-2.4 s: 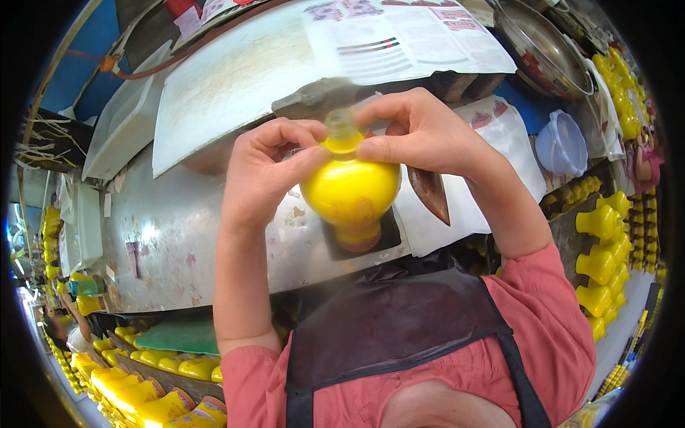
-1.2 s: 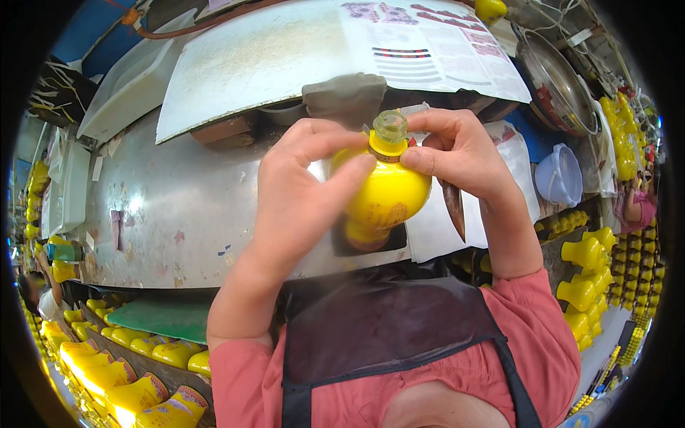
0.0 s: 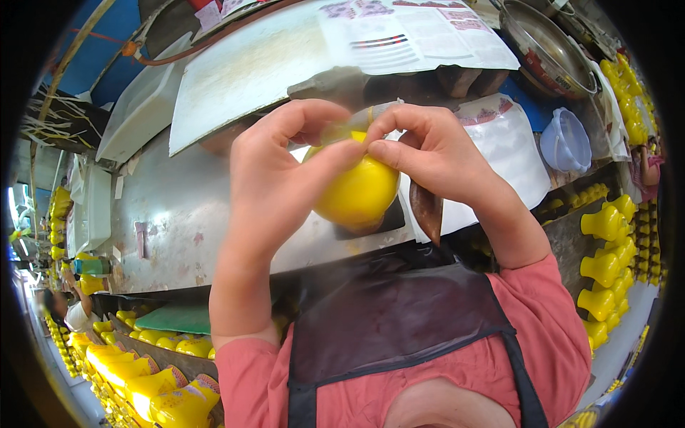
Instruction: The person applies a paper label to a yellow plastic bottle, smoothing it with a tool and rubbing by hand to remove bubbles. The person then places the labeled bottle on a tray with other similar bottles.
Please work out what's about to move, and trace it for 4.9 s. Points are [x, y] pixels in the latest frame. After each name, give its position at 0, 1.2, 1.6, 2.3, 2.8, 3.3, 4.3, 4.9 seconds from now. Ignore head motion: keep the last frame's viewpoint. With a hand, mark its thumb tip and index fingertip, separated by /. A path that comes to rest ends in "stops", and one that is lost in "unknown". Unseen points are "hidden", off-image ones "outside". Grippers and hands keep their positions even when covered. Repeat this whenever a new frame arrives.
yellow bottle with decals: [354, 184] [295, 238] [282, 237] [284, 234] [282, 233] [282, 232] [345, 164] [344, 159]
brown scraper tool: [426, 209] [348, 251] [350, 258] [337, 257] [340, 247] [341, 250] [413, 177] [401, 161]
left hand: [349, 144]/[336, 119] [287, 224]/[271, 207] [264, 230]/[262, 214] [271, 216]/[263, 206] [271, 229]/[261, 210] [279, 224]/[261, 211] [319, 112]/[320, 89] [325, 120]/[318, 87]
right hand: [368, 144]/[372, 142] [302, 197]/[290, 191] [305, 212]/[291, 203] [294, 216]/[282, 200] [292, 209]/[281, 194] [296, 210]/[281, 198] [362, 119]/[353, 112] [349, 108]/[353, 106]

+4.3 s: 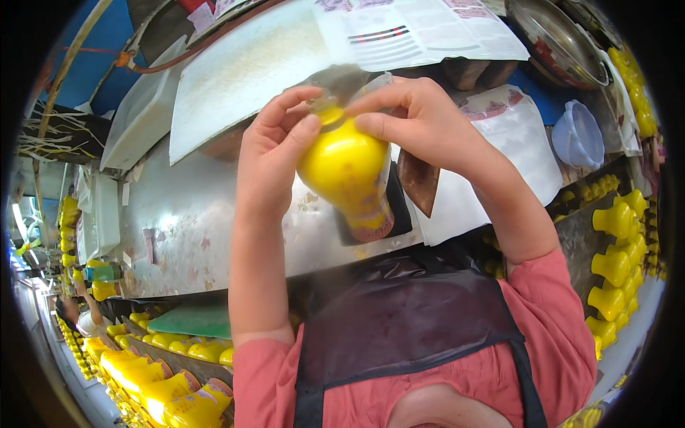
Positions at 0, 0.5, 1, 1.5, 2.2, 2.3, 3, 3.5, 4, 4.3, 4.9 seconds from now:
yellow bottle with decals: [346, 171] [344, 167] [342, 168] [342, 168] [341, 170] [341, 170] [347, 171] [353, 169] [343, 181] [355, 193] [359, 194]
brown scraper tool: [418, 183] [406, 166] [400, 169] [398, 172] [397, 174] [397, 174] [411, 166] [415, 175] [407, 218] [425, 220] [420, 216]
left hand: [315, 117]/[315, 92] [322, 126]/[313, 90] [323, 126]/[314, 90] [322, 127]/[314, 91] [323, 128]/[314, 92] [323, 128]/[315, 92] [327, 135]/[318, 97] [339, 125]/[320, 101] [328, 127]/[319, 117] [342, 153]/[333, 137] [342, 170]/[329, 159]
right hand: [362, 124]/[353, 114] [348, 111]/[352, 108] [344, 107]/[351, 105] [343, 109]/[349, 106] [344, 110]/[350, 107] [344, 109]/[350, 106] [347, 119]/[346, 112] [355, 114]/[350, 113] [366, 163]/[338, 142] [380, 176]/[367, 140] [375, 218]/[365, 211]

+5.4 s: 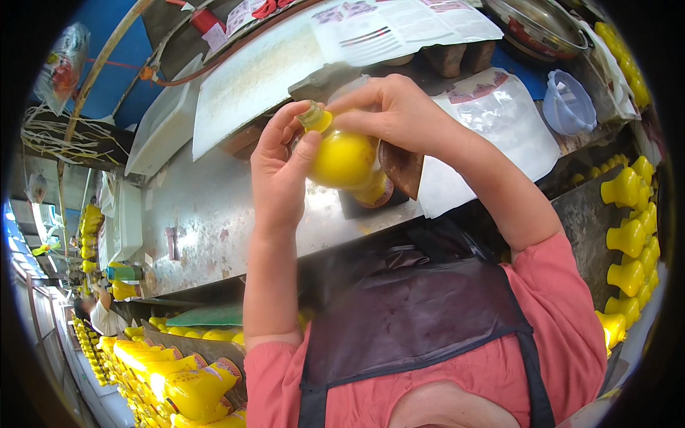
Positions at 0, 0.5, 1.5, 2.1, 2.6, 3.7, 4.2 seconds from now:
brown scraper tool: [402, 170] [404, 162] hidden [378, 200] [403, 182] [407, 199] hidden
left hand: [316, 132]/[307, 102] [315, 137]/[304, 103] [326, 123]/[315, 110] [330, 130]/[319, 118] [323, 139]/[318, 106] [328, 142]/[315, 131] [320, 142]/[307, 130]
right hand: [341, 126]/[335, 113] [333, 128]/[333, 116] [368, 148]/[341, 132] [369, 168]/[339, 158] [343, 134]/[341, 117] [368, 159]/[352, 149] [363, 183]/[345, 176]

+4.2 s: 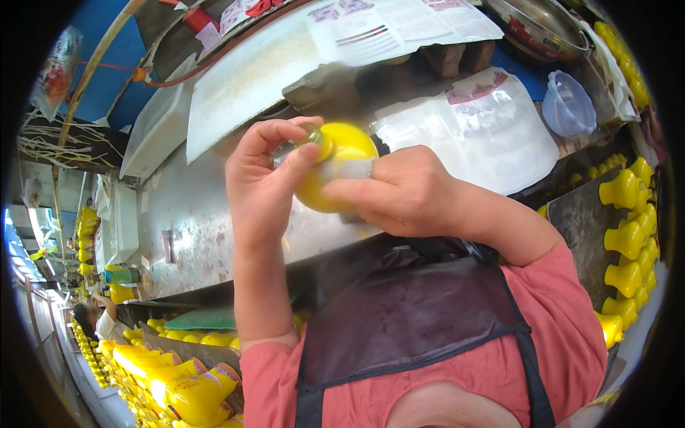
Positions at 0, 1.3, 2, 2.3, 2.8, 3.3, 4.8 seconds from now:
yellow bottle with decals: [334, 166] [326, 171] [265, 221] [176, 233] [196, 350] outside hidden
brown scraper tool: hidden [390, 197] [425, 149] [430, 156] [411, 107] [298, 135] hidden
left hand: [315, 149]/[302, 137] [314, 142]/[303, 135] [223, 210]/[215, 215] [145, 219]/[143, 228] [155, 374]/[156, 373] outside outside
right hand: [360, 190]/[342, 184] [352, 144]/[335, 132] [349, 93]/[341, 103] [381, 87]/[370, 127] [334, 55]/[332, 94] [208, 132]/[222, 158] [286, 15]/[277, 56]

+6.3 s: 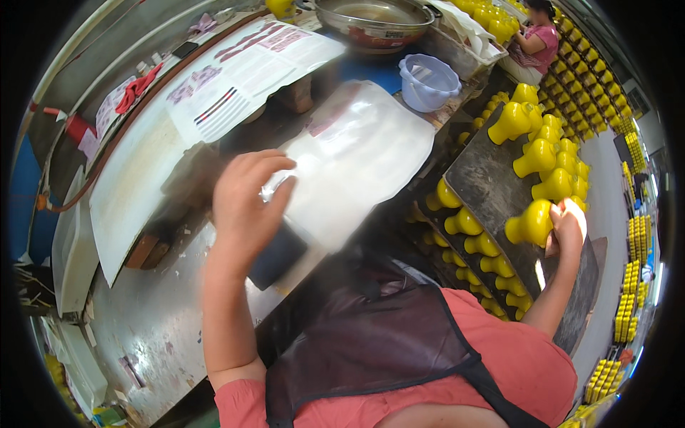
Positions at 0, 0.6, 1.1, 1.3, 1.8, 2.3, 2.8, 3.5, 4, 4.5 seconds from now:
plain yellow bottle: [535, 224] [231, 196] [228, 209] [228, 207] [224, 208] [225, 208] [221, 213] [218, 215] [221, 205] [221, 206]
brown scraper tool: hidden [321, 205] [296, 245] [300, 244] [300, 261] [303, 267] [369, 178] [390, 200] [381, 176] [391, 181]
pink patterned decal strip: [333, 112] [333, 112] [333, 112] [333, 112] [333, 112] [333, 112] [333, 112] [349, 135] stops
left hand: [287, 183]/[288, 166] [257, 215]/[193, 199] [240, 222]/[211, 203] [242, 225]/[203, 211] [234, 219]/[190, 215] [239, 216]/[198, 208] [236, 228]/[193, 221] [233, 234]/[205, 221] [245, 230]/[194, 224] [254, 232]/[203, 226]
right hand: [555, 208]/[561, 211] [248, 172]/[245, 137] [259, 216]/[240, 170] [258, 217]/[244, 167] [264, 238]/[242, 188] [267, 240]/[250, 196] [345, 143]/[341, 132] [363, 167]/[356, 158] [353, 152]/[354, 152] [360, 156]/[355, 152]

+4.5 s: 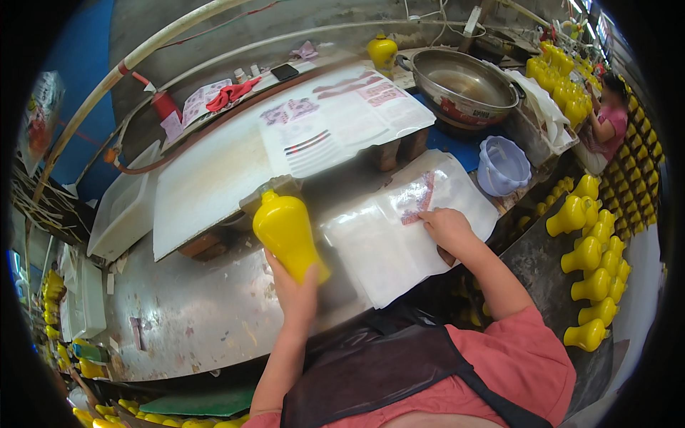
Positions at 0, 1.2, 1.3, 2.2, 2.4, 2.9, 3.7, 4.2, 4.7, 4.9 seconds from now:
plain yellow bottle: [288, 233] [291, 249] [290, 249] [285, 230] stops
brown scraper tool: [446, 255] [375, 109] [373, 110] [370, 111] [378, 170] [396, 274] [385, 283] [380, 287] [361, 301] [363, 301]
pink patterned decal strip: [337, 92] [331, 100] [330, 100] [329, 108] [318, 154] [293, 252] [304, 283] [313, 284] stops
left hand: [312, 267]/[267, 245] [320, 285]/[276, 262] [320, 285]/[276, 262] [311, 264]/[280, 235] [316, 217]/[307, 193] [278, 254]/[292, 240] [287, 283]/[279, 275] [282, 282]/[259, 263] [307, 281]/[282, 257] [308, 281]/[285, 257]
right hand: [425, 224]/[422, 220] [347, 93]/[348, 92] [346, 96]/[349, 94] [331, 101]/[334, 104] [325, 148]/[326, 148] [334, 260]/[332, 254] [349, 259]/[357, 257] [346, 258]/[344, 247] [329, 277]/[318, 228] [327, 280]/[319, 225]

